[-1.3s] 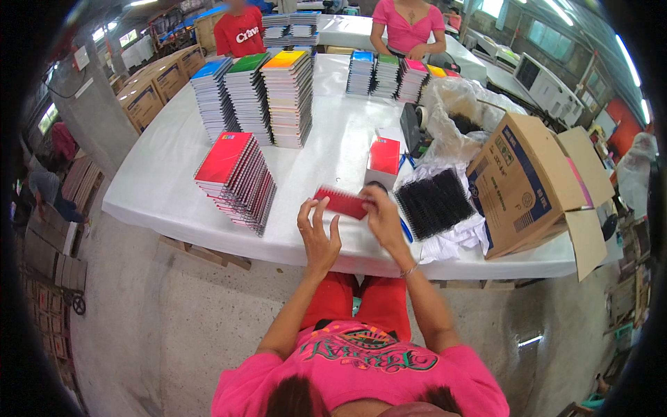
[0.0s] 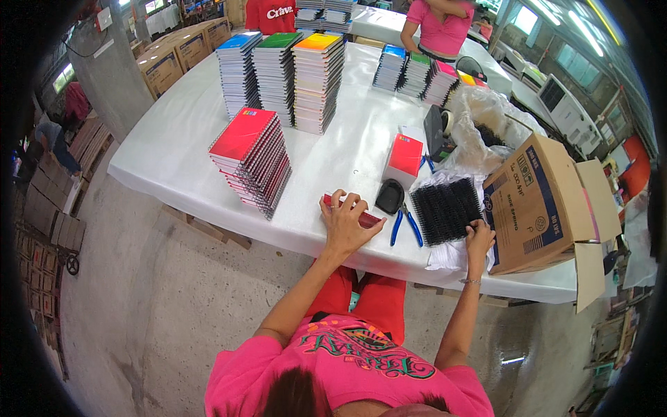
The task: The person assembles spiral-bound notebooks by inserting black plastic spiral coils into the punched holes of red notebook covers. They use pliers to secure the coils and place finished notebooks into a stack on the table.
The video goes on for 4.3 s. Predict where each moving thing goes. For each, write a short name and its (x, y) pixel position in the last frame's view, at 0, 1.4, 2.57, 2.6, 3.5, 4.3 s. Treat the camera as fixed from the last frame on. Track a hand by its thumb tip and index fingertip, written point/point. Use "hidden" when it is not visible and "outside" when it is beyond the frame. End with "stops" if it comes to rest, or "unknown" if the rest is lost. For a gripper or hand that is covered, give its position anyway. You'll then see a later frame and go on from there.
right hand: (469, 229)/(473, 224) (383, 223)/(380, 216) (384, 227)/(383, 222) (385, 227)/(384, 223) (393, 223)/(391, 224) (382, 218)/(385, 214)

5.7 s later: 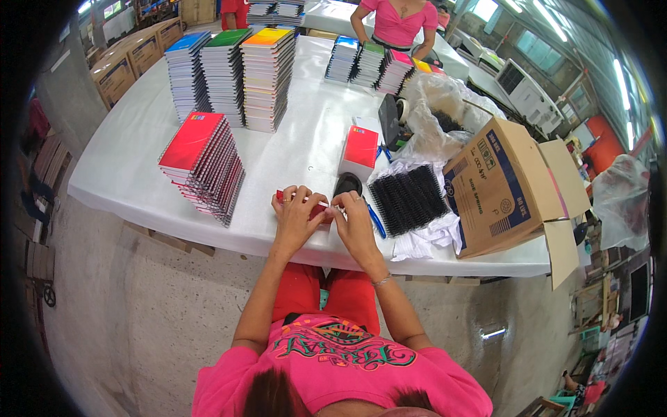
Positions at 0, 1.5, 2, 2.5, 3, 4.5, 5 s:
small red notebook: (306, 206) (296, 210) (302, 217) (303, 219) (305, 218) (313, 216) (319, 217)
black spiral coil: (342, 213) (343, 223) (349, 237) (342, 241) (334, 230) (326, 217) (324, 211)
black curved plastic tool: (347, 186) (344, 193) (336, 203) (333, 219) (338, 213) (331, 200) (337, 188)
left hand: (327, 216)/(323, 201) (300, 213)/(281, 190) (305, 221)/(289, 198) (307, 224)/(291, 200) (308, 223)/(294, 201) (313, 216)/(302, 184) (317, 216)/(307, 183)
right hand: (331, 205)/(334, 205) (342, 214)/(350, 203) (341, 211)/(339, 190) (341, 228)/(327, 212) (334, 222)/(336, 212) (324, 206)/(336, 198) (336, 186)/(335, 194)

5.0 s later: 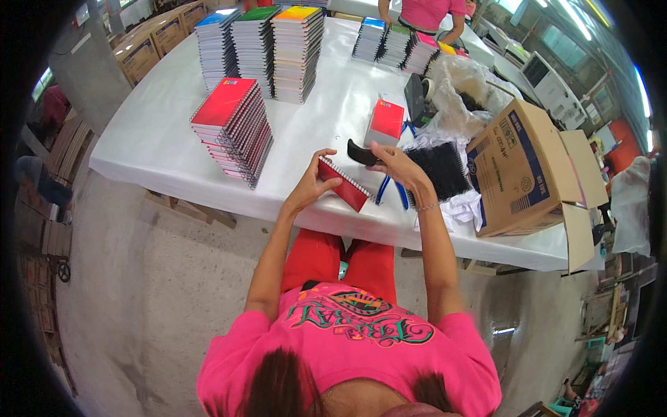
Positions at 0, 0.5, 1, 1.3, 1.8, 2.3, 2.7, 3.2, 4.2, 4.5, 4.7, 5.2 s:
small red notebook: (343, 185) (329, 178) (333, 183) (332, 180) (334, 180) (334, 183) (338, 180) (351, 175) (345, 178) (332, 171) (298, 144) (213, 94)
black spiral coil: (348, 178) (331, 168) (334, 174) (333, 169) (334, 168) (335, 173) (341, 171) (354, 165) (352, 169) (339, 160) (301, 121) (195, 83)
blue-handled pliers: (391, 188) (386, 186) (389, 182) (404, 175) (408, 189) (406, 191) (368, 196) (334, 199) (338, 204) (343, 207) (386, 183) (384, 181)
left hand: (341, 182)/(332, 151) (317, 172)/(310, 162) (317, 178)/(312, 173) (315, 175)/(314, 171) (317, 178)/(317, 169) (319, 184)/(317, 174) (326, 179)/(326, 171) (335, 177)/(334, 164) (328, 182)/(336, 166) (320, 174)/(325, 157) (279, 136)/(271, 120) (194, 88)/(180, 94)
right hand: (361, 153)/(359, 163) (376, 177)/(392, 166) (373, 194)/(390, 175) (390, 186)/(406, 167) (425, 189)/(403, 178) (422, 190)/(402, 179) (359, 217)/(370, 179) (334, 225)/(341, 185) (332, 230)/(336, 198) (354, 215)/(339, 200) (376, 193)/(389, 173) (379, 187)/(392, 171)

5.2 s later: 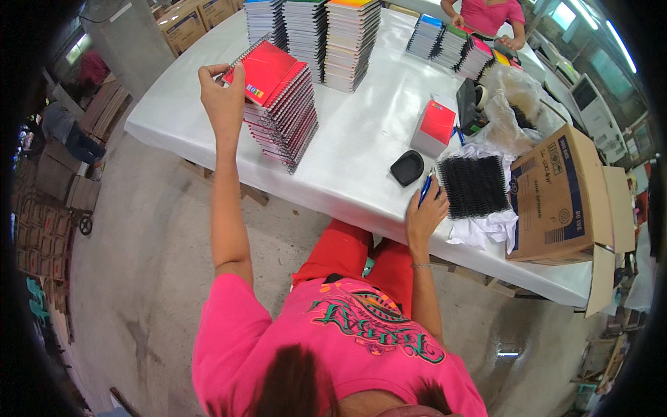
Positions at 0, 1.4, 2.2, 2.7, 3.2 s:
small red notebook: (261, 72) (273, 77) stops
black spiral coil: (242, 58) (254, 69) (253, 69) hidden hidden
left hand: (241, 64)/(226, 68) (238, 78)/(239, 80) (224, 82)/(246, 77) (224, 85)/(242, 79) (223, 91)/(232, 79)

